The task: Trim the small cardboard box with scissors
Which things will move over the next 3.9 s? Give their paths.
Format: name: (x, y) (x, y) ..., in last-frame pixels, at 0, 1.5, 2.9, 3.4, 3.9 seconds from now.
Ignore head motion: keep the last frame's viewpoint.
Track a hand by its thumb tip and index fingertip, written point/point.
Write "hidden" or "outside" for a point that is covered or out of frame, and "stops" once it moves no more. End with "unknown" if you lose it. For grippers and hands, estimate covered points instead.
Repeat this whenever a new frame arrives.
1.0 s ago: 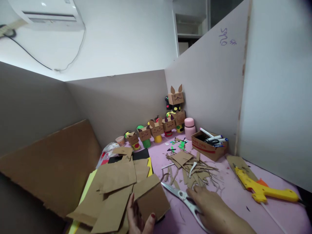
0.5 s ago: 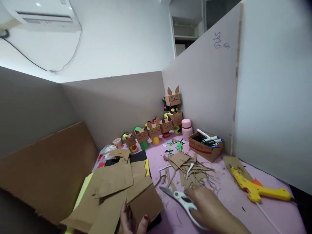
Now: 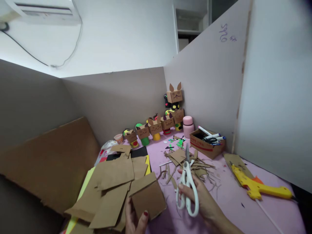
small cardboard box: hidden (179, 187) (154, 216) (145, 211) (139, 209)
white-handled scissors: (188, 175) (196, 177) (180, 191) (174, 194) (175, 199)
right hand: (178, 183)/(179, 168) (185, 182)/(187, 174) (173, 207)/(172, 183) (171, 211)/(168, 188) (178, 213)/(170, 190)

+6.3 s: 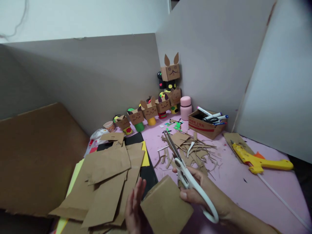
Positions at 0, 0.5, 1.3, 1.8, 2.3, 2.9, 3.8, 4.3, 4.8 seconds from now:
small cardboard box: (167, 206) (163, 204) (132, 191) (131, 191) (131, 192) (131, 193) (131, 192) (134, 193) (134, 194)
white-handled scissors: (185, 172) (185, 174) (177, 189) (173, 195) stops
right hand: (180, 199)/(171, 173) (178, 201)/(171, 175) (178, 216)/(165, 186) (179, 221)/(167, 196) (179, 220)/(171, 206) (177, 221)/(171, 207) (177, 210)/(168, 193) (178, 211)/(167, 191) (177, 211)/(169, 198)

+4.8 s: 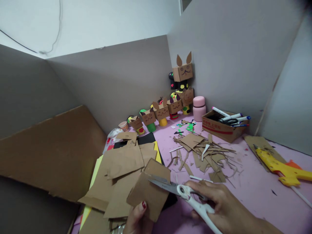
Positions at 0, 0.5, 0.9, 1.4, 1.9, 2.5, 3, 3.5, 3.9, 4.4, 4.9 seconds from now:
left hand: (143, 200)/(140, 179) (142, 200)/(142, 178) (142, 199)/(140, 179) (142, 199)/(139, 178) (141, 198)/(138, 178) (147, 201)/(143, 179) (147, 202)/(147, 181) (148, 202)/(148, 180) (147, 203)/(148, 181) (147, 204)/(150, 181) (147, 203)/(146, 179)
right hand: (192, 213)/(184, 198) (191, 213)/(185, 203) (193, 210)/(181, 188) (195, 207)/(180, 185) (195, 207)/(181, 181) (194, 209)/(181, 182) (193, 208)/(180, 185) (193, 209)/(181, 186) (191, 212)/(182, 193) (191, 211)/(183, 195) (196, 206)/(181, 183)

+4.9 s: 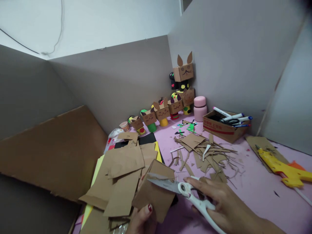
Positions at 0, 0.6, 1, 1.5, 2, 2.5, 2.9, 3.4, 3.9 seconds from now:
small cardboard box: (154, 192) (154, 191) (154, 190) (150, 190) (153, 190) (152, 189) (152, 189) (159, 194) (165, 198)
white-handled scissors: (189, 193) (189, 191) (190, 188) (193, 180) (189, 191) stops
left hand: (148, 203)/(147, 179) (148, 202)/(146, 179) (150, 201)/(143, 177) (144, 201)/(145, 181) (148, 200)/(146, 179) (148, 200)/(145, 176) (150, 201)/(146, 176) (152, 206)/(152, 178) (158, 209)/(158, 179)
right hand: (197, 206)/(182, 183) (205, 206)/(183, 178) (205, 202)/(184, 173) (201, 197)/(188, 166) (197, 211)/(182, 174) (197, 209)/(182, 174) (196, 211)/(182, 175) stops

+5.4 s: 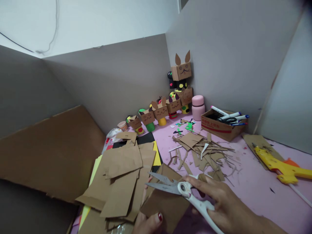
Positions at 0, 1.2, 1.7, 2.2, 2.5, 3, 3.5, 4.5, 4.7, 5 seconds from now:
small cardboard box: (164, 198) (164, 198) (163, 198) (164, 198) (164, 198) (160, 194) (161, 194) (165, 197) (161, 195) (155, 192)
white-handled scissors: (189, 193) (189, 195) (189, 194) (189, 195) (190, 195) (190, 189) (188, 191) (188, 191) (192, 174) (194, 177)
left hand: (158, 212)/(159, 180) (157, 216)/(158, 182) (157, 216)/(158, 181) (157, 213)/(158, 179) (157, 213)/(158, 179) (154, 206)/(154, 177) (155, 207)/(153, 177) (157, 214)/(158, 179) (153, 209)/(155, 180) (147, 204)/(150, 181)
right hand: (195, 207)/(181, 180) (194, 209)/(181, 184) (202, 205)/(181, 184) (194, 213)/(185, 192) (196, 205)/(188, 201) (196, 214)/(177, 185) (193, 210)/(178, 180) (190, 206)/(180, 195) (189, 192)/(185, 167) (189, 192)/(184, 171)

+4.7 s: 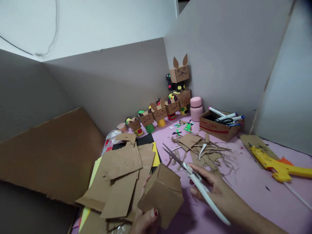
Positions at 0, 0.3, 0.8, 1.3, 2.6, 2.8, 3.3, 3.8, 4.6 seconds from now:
small cardboard box: (161, 195) (155, 192) (146, 186) (139, 186) (154, 191) (153, 191) (151, 190) (152, 191) (150, 194)
white-handled scissors: (191, 174) (192, 176) (189, 193) (196, 191) (189, 194) (189, 194) (186, 194) (187, 194) (192, 178)
left hand: (153, 208)/(154, 180) (147, 204)/(150, 181) (143, 201)/(135, 179) (134, 202)/(124, 182) (149, 206)/(145, 182) (151, 206)/(145, 180) (147, 203)/(142, 179) (147, 204)/(141, 181) (137, 206)/(142, 190)
right hand: (188, 191)/(184, 167) (188, 191)/(183, 171) (196, 214)/(184, 205) (203, 210)/(187, 195) (197, 204)/(179, 182) (196, 203)/(180, 183) (190, 209)/(177, 185) (189, 208)/(179, 193) (190, 197)/(182, 175)

